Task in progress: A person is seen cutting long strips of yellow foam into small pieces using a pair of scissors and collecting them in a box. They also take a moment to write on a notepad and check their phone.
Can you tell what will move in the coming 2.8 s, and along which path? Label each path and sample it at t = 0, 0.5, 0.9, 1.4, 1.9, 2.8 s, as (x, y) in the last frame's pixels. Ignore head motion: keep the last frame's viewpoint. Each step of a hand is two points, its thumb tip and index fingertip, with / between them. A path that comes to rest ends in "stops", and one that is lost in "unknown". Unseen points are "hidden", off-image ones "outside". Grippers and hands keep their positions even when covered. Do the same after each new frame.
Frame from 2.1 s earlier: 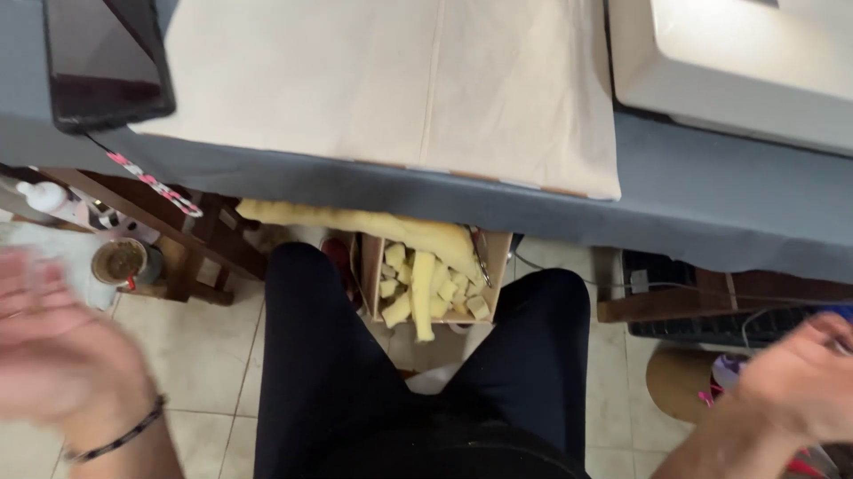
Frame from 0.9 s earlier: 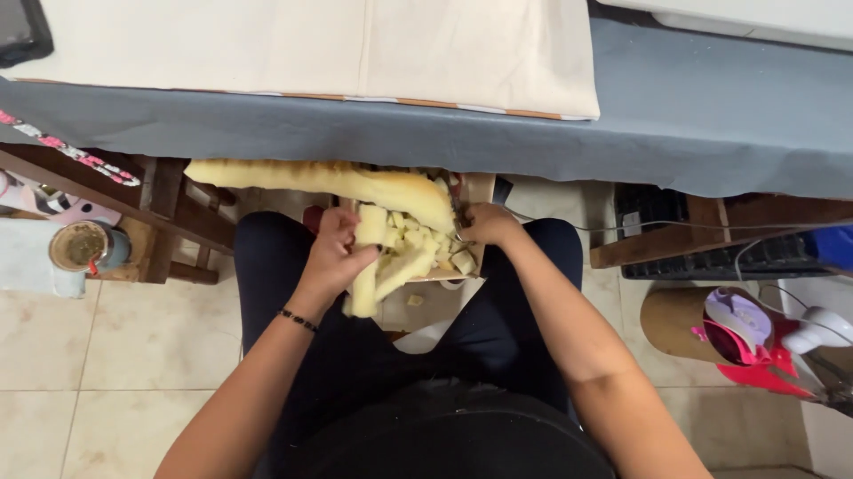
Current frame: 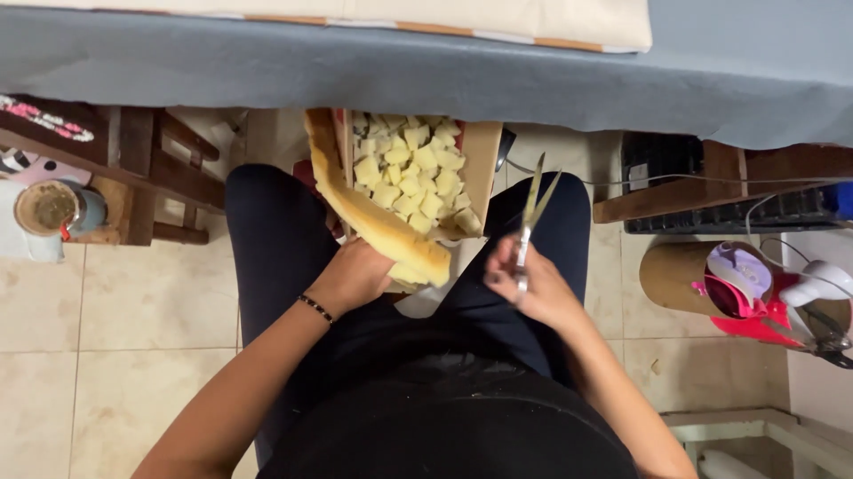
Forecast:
metal scissors: (529, 224) (480, 190) (523, 203) (435, 239) (435, 236) (462, 200)
long yellow-orange foam strip: (363, 213) (360, 196) (368, 174) (299, 253) (293, 255) (396, 192)
short pale yellow foam strip: (404, 275) (381, 261) (383, 214) (382, 265) (382, 257) (325, 224)
left hand: (389, 273)/(390, 264) (374, 239)/(389, 218) (353, 199)/(376, 166) (379, 285)/(368, 229) (372, 272)/(360, 228) (351, 250)/(340, 227)
right hand: (481, 277)/(494, 258) (432, 237)/(438, 219) (503, 223)/(490, 233) (426, 260)/(440, 289) (428, 256)/(448, 287) (439, 252)/(438, 246)

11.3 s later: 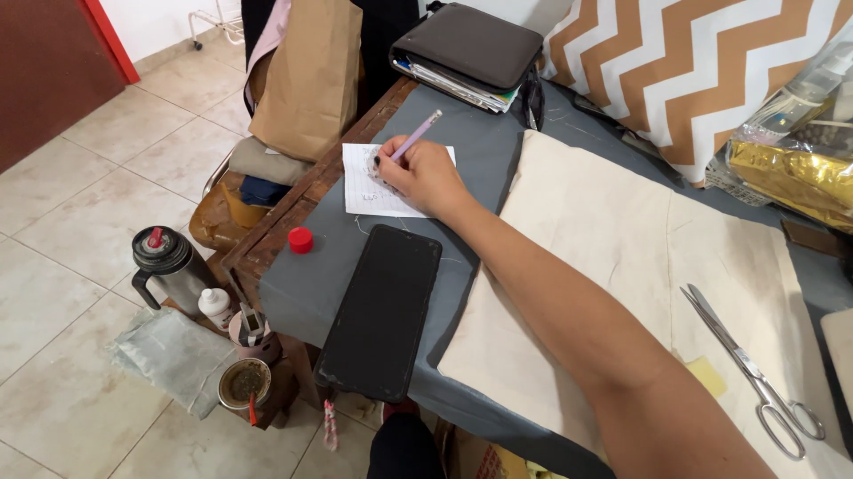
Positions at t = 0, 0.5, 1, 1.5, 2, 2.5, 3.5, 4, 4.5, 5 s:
metal scissors: (750, 373) (750, 373) (763, 380) (775, 388) (789, 405) outside outside outside outside outside
short pale yellow foam strip: (702, 378) (702, 378) (702, 378) (702, 378) (730, 413) outside outside outside outside outside
lilac pencil: (412, 138) (413, 135) (540, 177) (718, 327) hidden hidden hidden hidden hidden hidden
right hand: (381, 164)/(382, 169) (386, 159)/(388, 166) (521, 191)/(561, 204) (821, 431)/(796, 399) (797, 454)/(816, 413) outside outside outside outside outside

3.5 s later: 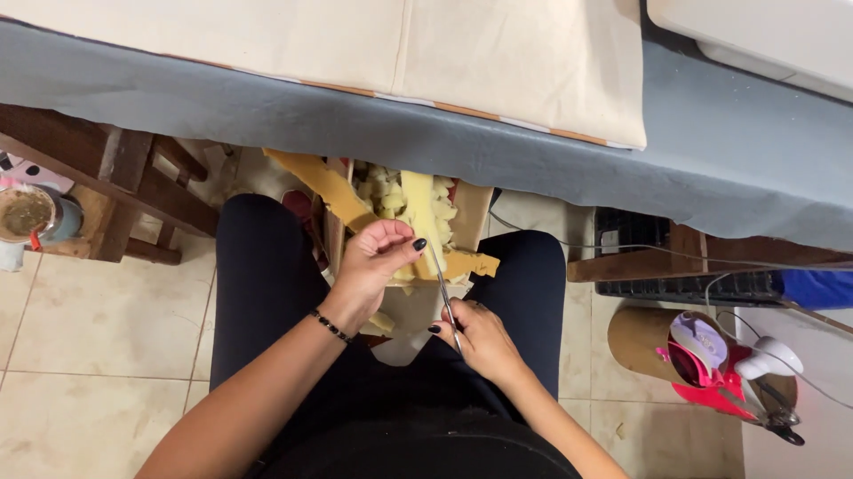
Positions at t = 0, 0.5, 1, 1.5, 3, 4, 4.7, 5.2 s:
metal scissors: (445, 298) (441, 294) (441, 296) (441, 290) (510, 255) (454, 270) (457, 262) (454, 270)
short pale yellow foam strip: (421, 220) (421, 231) (416, 246) (429, 263) (434, 276) (431, 230) (436, 224) (423, 225)
left hand: (421, 243)/(408, 233) (426, 262)/(417, 250) (406, 239)/(399, 219) (418, 263)/(421, 250) (432, 298)/(426, 271) (418, 249)/(413, 228) (428, 241)/(431, 222) (411, 236)/(419, 219)
right hand: (434, 323)/(448, 326) (428, 320)/(440, 321) (428, 323)/(452, 329) (430, 319)/(437, 323) (450, 267)/(448, 260) (445, 281)/(458, 314) (450, 281)/(464, 312) (444, 277)/(457, 308)

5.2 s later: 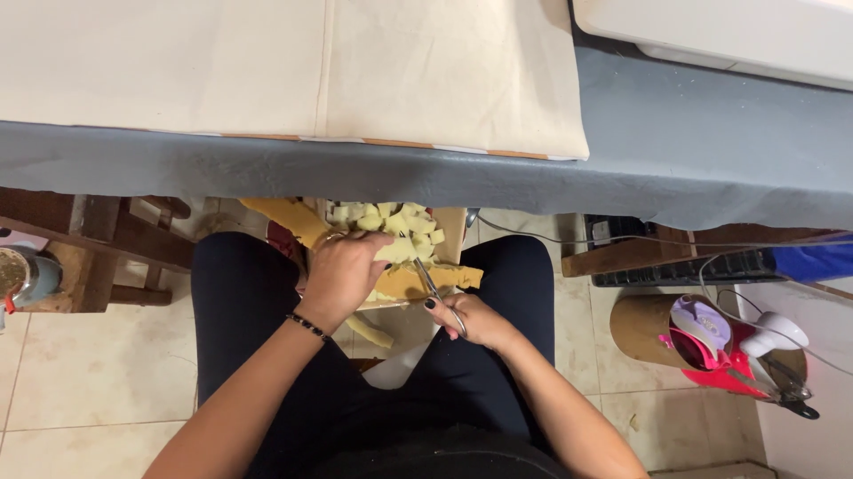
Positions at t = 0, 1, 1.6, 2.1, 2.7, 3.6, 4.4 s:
metal scissors: (435, 289) (429, 283) (427, 282) (423, 286) (418, 280) (466, 279) (400, 284)
long yellow-orange foam strip: (327, 237) (327, 237) (327, 237) (327, 237) (327, 237) (334, 249) (302, 242)
left hand: (384, 262)/(391, 243) (381, 262)/(397, 251) (396, 260)/(408, 250) (378, 260)/(390, 248) (391, 258)/(398, 244) (402, 269)/(392, 270) (346, 327)/(351, 291)
right hand: (424, 298)/(442, 328) (425, 300)/(444, 329) (422, 303)/(438, 330) (418, 302)/(436, 329) (416, 300)/(433, 327) (455, 306)/(458, 260) (423, 304)/(425, 292)

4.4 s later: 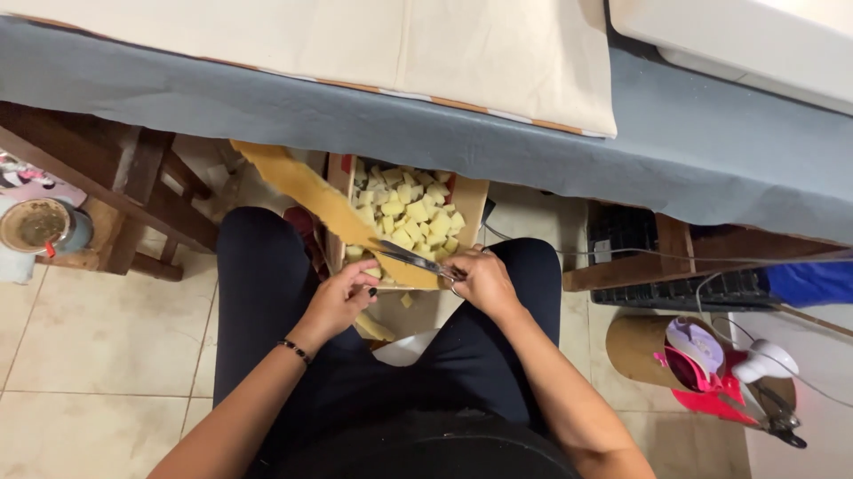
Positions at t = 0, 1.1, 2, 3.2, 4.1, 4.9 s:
metal scissors: (420, 262) (439, 325) (426, 311) (426, 316) (440, 323) (435, 308)
long yellow-orange foam strip: (333, 213) (345, 213) (350, 219) (367, 232) (353, 228) (375, 232)
left hand: (368, 294)/(374, 262) (352, 225)/(337, 182) (387, 272)/(365, 229) (389, 274)/(359, 228) (356, 237)/(350, 217) (400, 263)/(383, 239)
right hand: (439, 282)/(442, 271) (435, 355)/(450, 349) (419, 340)/(444, 346) (412, 340)/(434, 338) (446, 361)/(459, 356) (426, 332)/(443, 330)

